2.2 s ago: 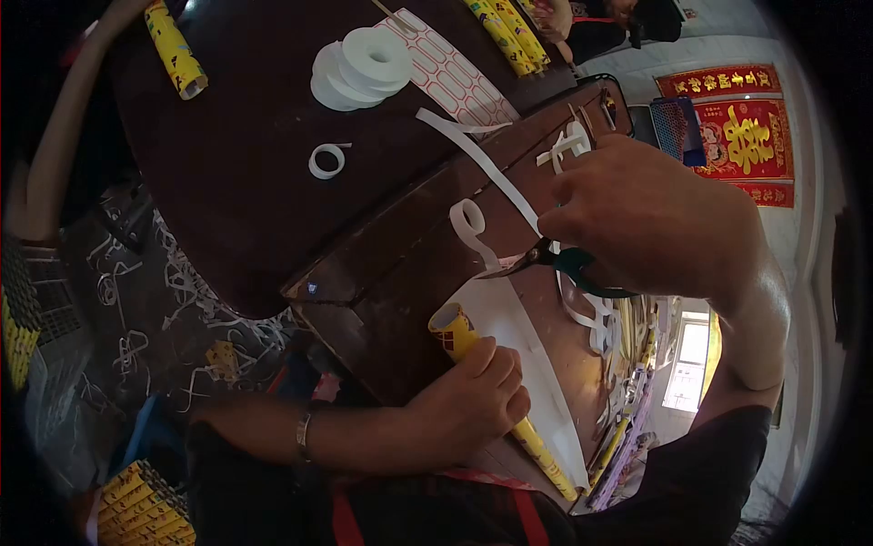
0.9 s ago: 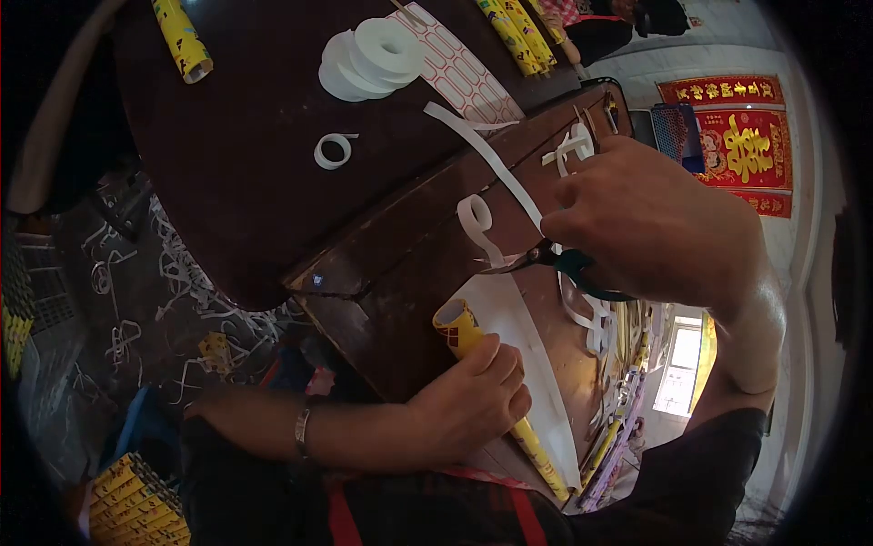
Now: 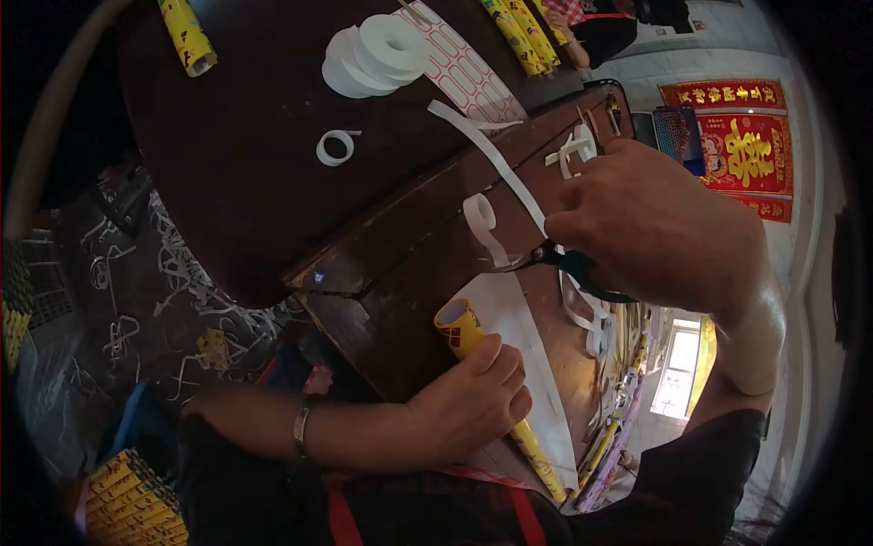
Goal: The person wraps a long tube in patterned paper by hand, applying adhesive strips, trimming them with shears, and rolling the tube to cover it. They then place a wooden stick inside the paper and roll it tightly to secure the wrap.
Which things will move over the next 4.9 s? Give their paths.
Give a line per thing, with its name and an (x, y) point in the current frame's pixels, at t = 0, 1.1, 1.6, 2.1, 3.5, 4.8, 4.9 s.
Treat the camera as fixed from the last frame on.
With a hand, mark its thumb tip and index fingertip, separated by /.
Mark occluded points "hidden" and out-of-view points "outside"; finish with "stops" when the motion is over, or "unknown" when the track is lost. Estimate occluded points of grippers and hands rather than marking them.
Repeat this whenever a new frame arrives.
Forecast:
tube with yellow patterned wrapping paper: (517, 423) (517, 423) (518, 421) (519, 418) (537, 461) (551, 477) (551, 477)
green-handled shears: (559, 257) (560, 257) (562, 259) (557, 227) (563, 284) stops
small white tape roll: (479, 214) (479, 214) (479, 214) (460, 110) hidden hidden hidden
left hand: (499, 406)/(497, 384) (498, 405)/(497, 385) (498, 404)/(498, 385) (498, 404)/(502, 390) (479, 404)/(509, 378) (566, 468)/(567, 463) (565, 467)/(568, 463)
right hand: (597, 252)/(586, 236) (592, 253)/(584, 241) (594, 263)/(572, 239) (575, 248)/(580, 226) (542, 484)/(558, 477) stops

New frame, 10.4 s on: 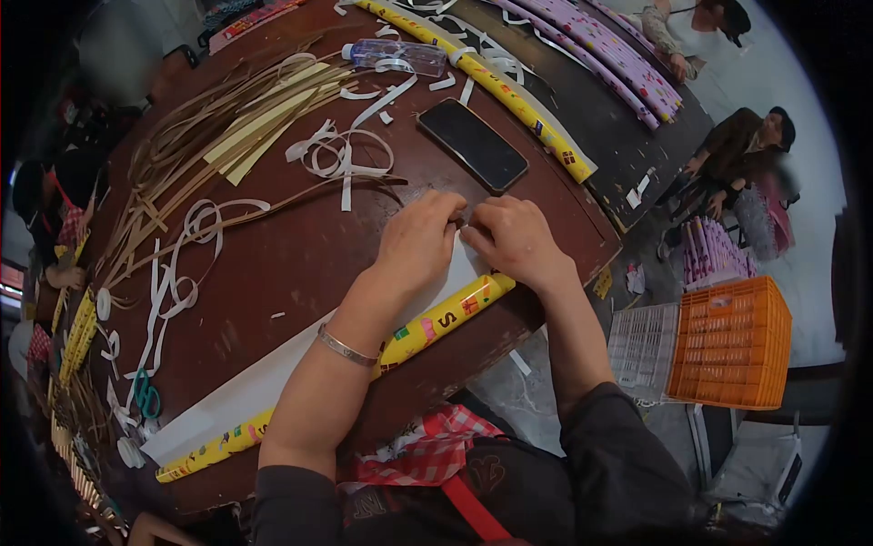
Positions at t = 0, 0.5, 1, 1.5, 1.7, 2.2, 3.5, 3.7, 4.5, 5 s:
tube with yellow patterned wrapping paper: (379, 359) (380, 363) (380, 362) (302, 403) (307, 398) (295, 410) (377, 359) stops
green-handled shears: (145, 396) (145, 396) (145, 396) (145, 396) (145, 396) (151, 406) (538, 276) (533, 284) (524, 290) (527, 290)
left hand: (450, 224)/(459, 206) (453, 226)/(455, 213) (461, 240)/(453, 234) (476, 237)/(470, 235) (472, 202)/(468, 193) (394, 230)/(398, 223) (479, 245)/(476, 244) stops
right hand: (461, 236)/(479, 232) (491, 219)/(495, 218) (486, 243)/(489, 235) (468, 172)/(461, 157) (241, 284)/(224, 283) (169, 407)/(167, 401) (526, 309)/(556, 269) (524, 317)/(556, 282) (507, 317)/(547, 296) (506, 315)/(545, 295)

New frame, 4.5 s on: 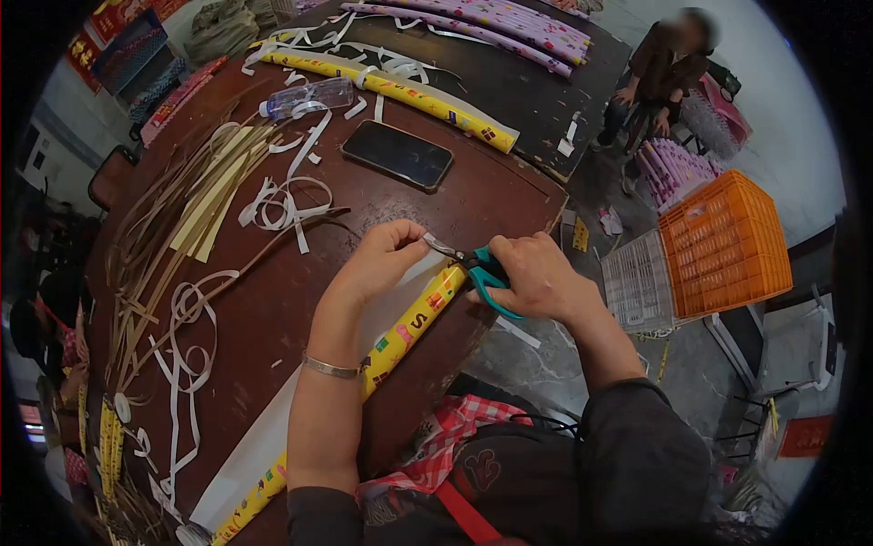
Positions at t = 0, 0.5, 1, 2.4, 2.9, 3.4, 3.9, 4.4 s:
green-handled shears: (479, 268) (480, 267) (481, 265) (479, 192) stops
left hand: (427, 246)/(430, 246) (426, 246)/(428, 248) (429, 246)/(428, 251) (416, 236)/(413, 227) (415, 238)/(412, 230) (412, 238)/(409, 233) (407, 238)/(403, 235) (403, 240)/(401, 240)
right hand: (474, 298)/(506, 266) (471, 296)/(503, 265) (474, 295)/(505, 264) (439, 246)/(434, 228) (433, 245)/(433, 238) stops

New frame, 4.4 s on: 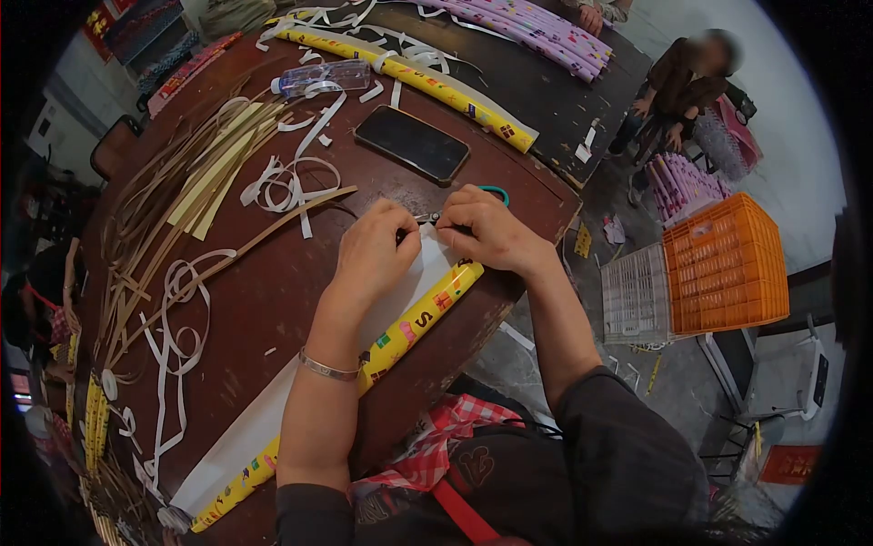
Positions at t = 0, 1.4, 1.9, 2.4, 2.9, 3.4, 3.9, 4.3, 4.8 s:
tube with yellow patterned wrapping paper: (367, 373) (360, 375) (347, 389) (321, 406) (305, 419) (304, 419) (292, 446) (291, 443) (310, 438)
white tape backing strip: hidden (419, 241) (385, 277) (249, 392) (202, 459) (179, 503) stops
left hand: (413, 233)/(410, 233) (406, 251)/(399, 243) (363, 293)/(361, 289) (203, 435)/(200, 436) (160, 528)/(164, 533) (162, 497)/(144, 483) (290, 467)/(270, 448) (292, 468)/(274, 449) (292, 458)/(282, 451)
right hand: (442, 235)/(445, 230) (427, 281)/(446, 268) (427, 281)/(447, 272) (436, 274)/(439, 262) (437, 267)/(439, 254) (437, 266)/(442, 256) (426, 284)/(428, 265) (344, 418)/(319, 403) (345, 424)/(324, 410)

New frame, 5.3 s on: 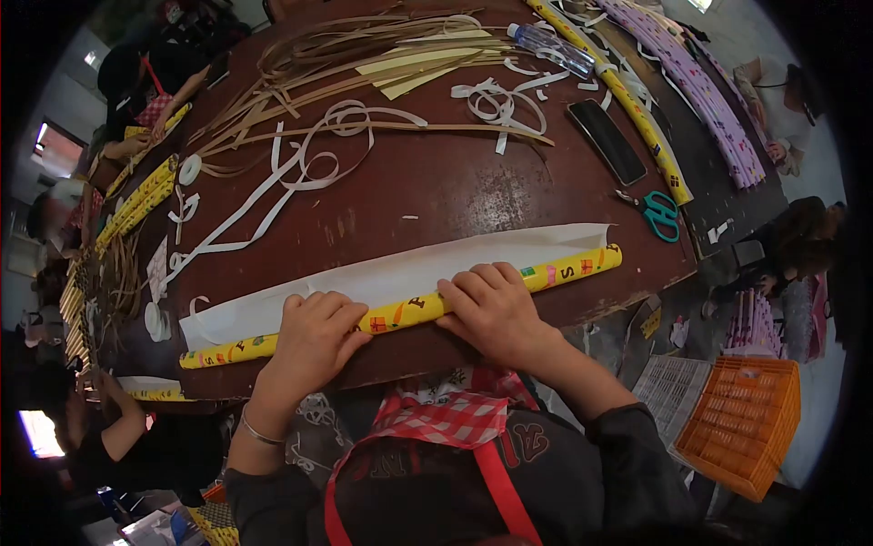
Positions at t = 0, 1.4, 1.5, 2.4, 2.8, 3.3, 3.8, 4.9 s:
tube with yellow patterned wrapping paper: (406, 313) (428, 307) (430, 306) (427, 309) (423, 309) (424, 308) (416, 309) (444, 299)
long thin brown strip: (382, 126) (400, 137) (401, 138) (403, 219) (385, 237) (335, 207) (326, 293) (354, 255)
left hand: (365, 339)/(363, 312) (410, 131)/(405, 125) (411, 129)/(406, 122) (413, 206)/(424, 203) (399, 234)/(396, 232) (338, 208)/(338, 198) (377, 342)/(384, 324) (471, 306)/(477, 295)

